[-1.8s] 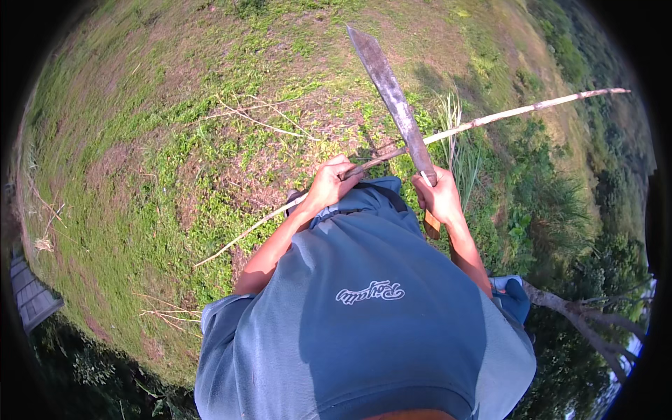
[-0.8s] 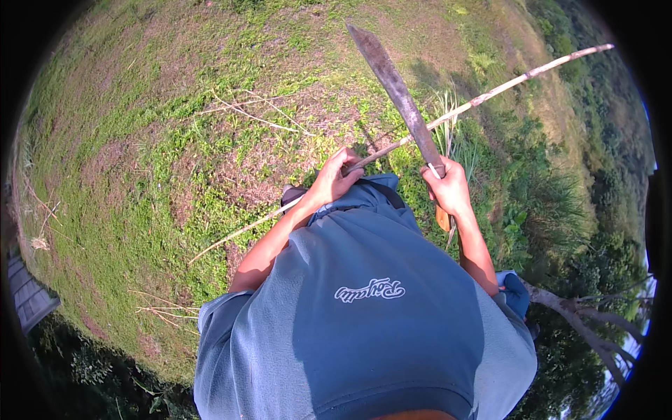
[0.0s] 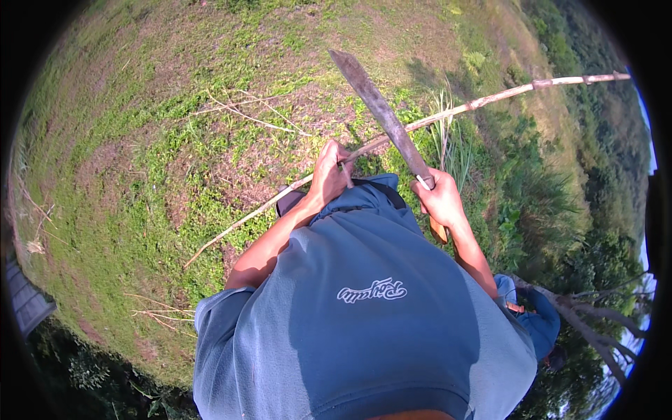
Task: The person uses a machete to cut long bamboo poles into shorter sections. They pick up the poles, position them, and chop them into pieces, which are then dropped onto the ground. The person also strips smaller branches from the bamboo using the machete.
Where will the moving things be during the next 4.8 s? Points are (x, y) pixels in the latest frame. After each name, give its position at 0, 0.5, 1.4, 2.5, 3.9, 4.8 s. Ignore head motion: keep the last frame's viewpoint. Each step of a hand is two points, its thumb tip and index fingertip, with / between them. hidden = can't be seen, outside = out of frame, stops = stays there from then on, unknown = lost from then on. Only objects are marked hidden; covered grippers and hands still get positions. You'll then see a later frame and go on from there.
machete with wooden handle: (396, 132) (382, 120) (469, 81) (489, 66) (518, 71) (529, 72)
long thin pale bamboo pole: (404, 129) (385, 138) (381, 138) (365, 137) (340, 159) (395, 117)
left hand: (352, 162)/(345, 156) (357, 162)/(347, 156) (332, 147)/(337, 163) (310, 184)/(301, 177) (280, 199)/(279, 198) (289, 179)/(286, 198)
right hand: (419, 181)/(421, 184) (404, 175)/(409, 181) (425, 106)/(424, 104) (456, 73)/(453, 76) (489, 70)/(487, 75) (494, 73)/(489, 75)

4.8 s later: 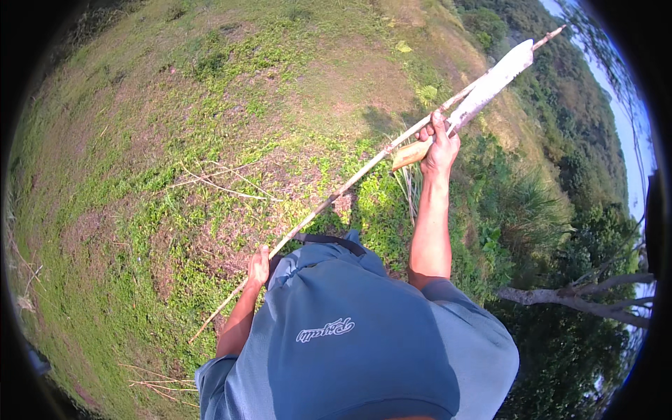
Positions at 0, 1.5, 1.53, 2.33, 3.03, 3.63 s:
machete with wooden handle: (471, 104) (428, 62) (409, 65) (104, 147) (29, 234) (67, 280)
long thin pale bamboo pole: (357, 176) (251, 197) (246, 200) (164, 258) (139, 320) (158, 390)
left hand: (268, 246)/(267, 263) (246, 242)/(246, 248) (245, 236)/(245, 242) (166, 259)/(174, 263) (234, 348)/(241, 350) (201, 392)/(217, 392)
right hand: (440, 115)/(436, 118) (401, 71)/(399, 77) (378, 77)/(379, 83) (108, 180)/(110, 173) (38, 252)/(40, 252) (76, 287)/(76, 284)

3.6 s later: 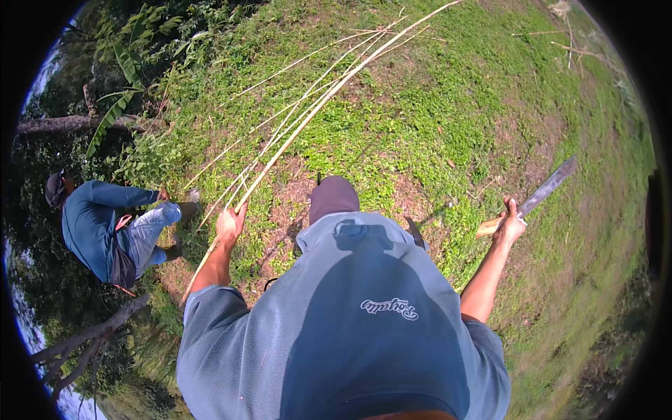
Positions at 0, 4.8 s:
machete with wooden handle: (532, 201) (531, 35)
right hand: (512, 199)/(513, 199) (529, 36)/(530, 36)

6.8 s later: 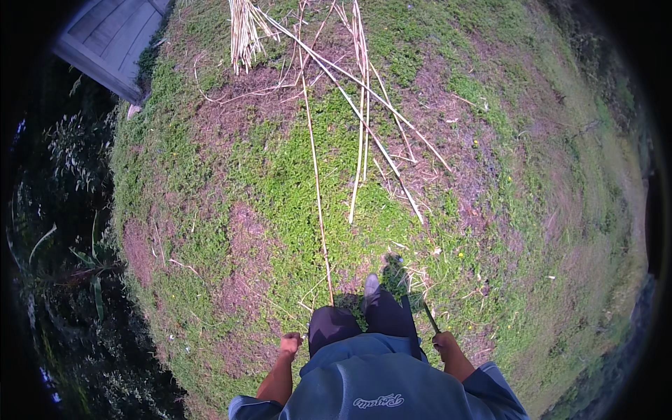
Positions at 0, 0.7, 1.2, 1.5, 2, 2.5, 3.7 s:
machete with wooden handle: (432, 318) (453, 302) (451, 282) (419, 236) (332, 157) (348, 156) (333, 158)
long yellowish bamboo pole: (313, 147) (313, 163) (310, 129) (287, 111) (313, 85) (350, 120) (381, 370)
left hand: (298, 337)/(300, 335) (325, 275)/(325, 272) (324, 253)/(325, 263) (308, 297)/(309, 308) (345, 417)/outside outside outside
right hand: (433, 341)/(434, 342) (465, 322)/(470, 322) (460, 309)/(468, 308) (423, 249)/(428, 245) (330, 188)/(338, 188) (337, 178)/(339, 181) (323, 184)/(315, 191)

